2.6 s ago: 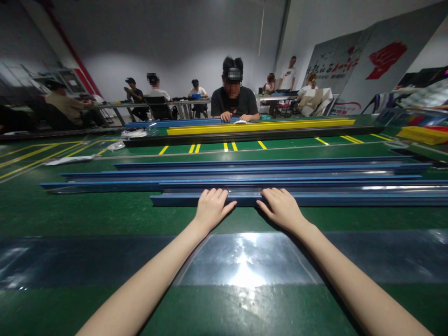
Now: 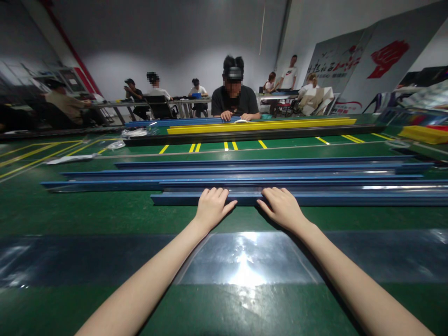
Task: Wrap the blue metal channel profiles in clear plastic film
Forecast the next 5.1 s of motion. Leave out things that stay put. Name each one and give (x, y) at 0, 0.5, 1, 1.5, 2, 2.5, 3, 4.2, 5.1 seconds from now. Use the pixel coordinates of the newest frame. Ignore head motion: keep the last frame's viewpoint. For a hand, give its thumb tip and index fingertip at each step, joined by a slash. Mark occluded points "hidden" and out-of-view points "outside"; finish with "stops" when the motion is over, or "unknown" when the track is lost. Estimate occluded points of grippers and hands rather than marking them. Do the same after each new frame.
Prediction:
left hand: (236, 202)/(226, 199) (236, 201)/(226, 198) (236, 201)/(226, 198) (234, 199)/(227, 197) (228, 193)/(222, 197) (229, 195)/(221, 196) (224, 195)/(215, 196) (202, 206)/(195, 203) (191, 207)/(185, 199)
right hand: (259, 201)/(263, 200) (258, 201)/(264, 200) (259, 201)/(263, 200) (259, 201)/(263, 200) (259, 201)/(264, 200) (260, 201)/(262, 199) (261, 202)/(262, 199) (254, 204)/(258, 205) (212, 204)/(214, 202)

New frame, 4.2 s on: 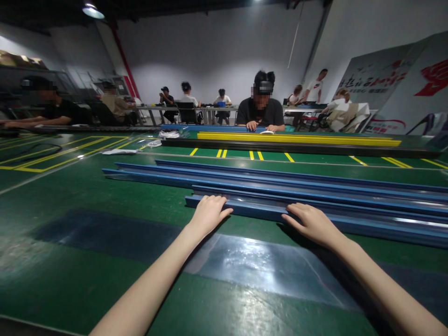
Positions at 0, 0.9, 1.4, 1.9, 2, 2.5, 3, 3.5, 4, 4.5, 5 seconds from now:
long blue metal channel: (337, 221) (337, 221) (337, 221) (337, 221) (337, 221) (337, 221) (337, 221) (337, 221) (346, 223) (319, 217) (308, 216)
left hand: (231, 210)/(224, 206) (221, 209)/(214, 201) (217, 209)/(211, 200) (210, 208)/(205, 199) (209, 208)/(203, 199) (206, 208)/(198, 200) (221, 211)/(214, 201) (267, 217)/(260, 209) (274, 214)/(269, 210) (233, 207)/(229, 206) (244, 210)/(244, 202)
right hand: (283, 216)/(286, 218) (242, 210)/(242, 208) (233, 208)/(233, 205) (224, 208)/(226, 206) (223, 208)/(225, 206) (217, 206)/(220, 206) (244, 209)/(247, 208) (288, 216)/(288, 217) (289, 215)/(287, 217) (294, 215)/(294, 215) (285, 214)/(288, 215)

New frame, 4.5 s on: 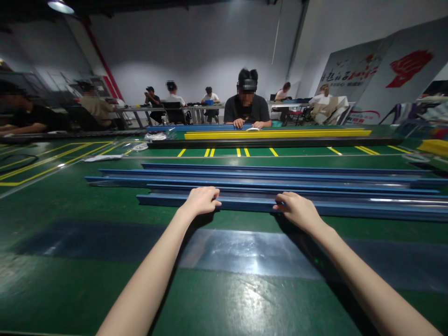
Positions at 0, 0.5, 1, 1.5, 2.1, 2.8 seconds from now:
long blue metal channel: (298, 205) (292, 203) (286, 205) (277, 204) (271, 198) (261, 178)
left hand: (220, 203)/(216, 202) (230, 205)/(230, 198) (235, 204)/(235, 203) (205, 199)/(206, 200) (221, 188)/(217, 193) (224, 185)/(223, 184)
right hand: (275, 205)/(276, 206) (268, 205)/(271, 205) (248, 206)/(251, 205) (276, 203)/(283, 204) (282, 205)/(291, 208) (286, 198)/(284, 187)

